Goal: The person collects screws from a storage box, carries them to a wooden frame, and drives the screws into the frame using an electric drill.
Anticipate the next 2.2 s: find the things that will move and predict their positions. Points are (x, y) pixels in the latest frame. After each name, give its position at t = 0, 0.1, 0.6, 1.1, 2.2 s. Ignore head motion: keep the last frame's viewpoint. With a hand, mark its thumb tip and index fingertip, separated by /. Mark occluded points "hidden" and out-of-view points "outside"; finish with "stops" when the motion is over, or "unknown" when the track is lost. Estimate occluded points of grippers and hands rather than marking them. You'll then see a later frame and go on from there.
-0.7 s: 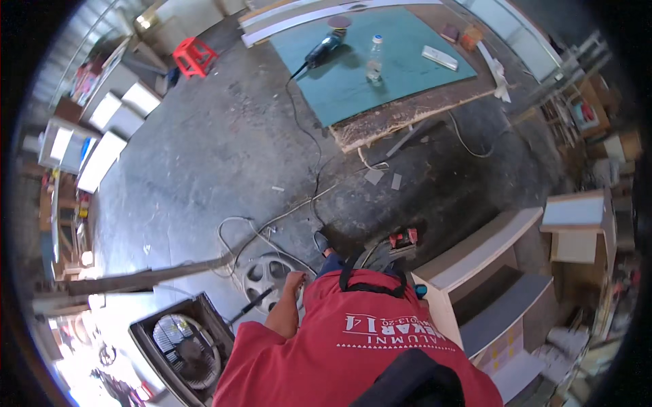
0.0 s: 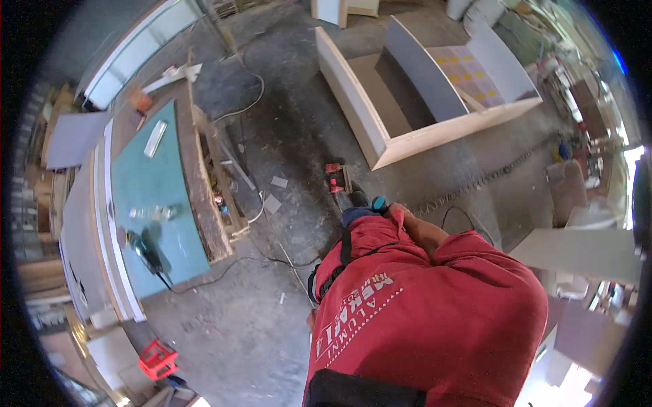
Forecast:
teal cordless drill: (380, 206) (387, 209) (401, 217) (405, 186) (302, 177)
left hand: (310, 307)/(313, 307) (306, 302)/(309, 302) (305, 270)/(307, 270) (304, 247)/(303, 243) (190, 202)/(184, 194)
right hand: (387, 216)/(388, 216) (390, 222)/(391, 222) (402, 225)/(405, 225) (404, 197)/(409, 198) (304, 187)/(310, 179)

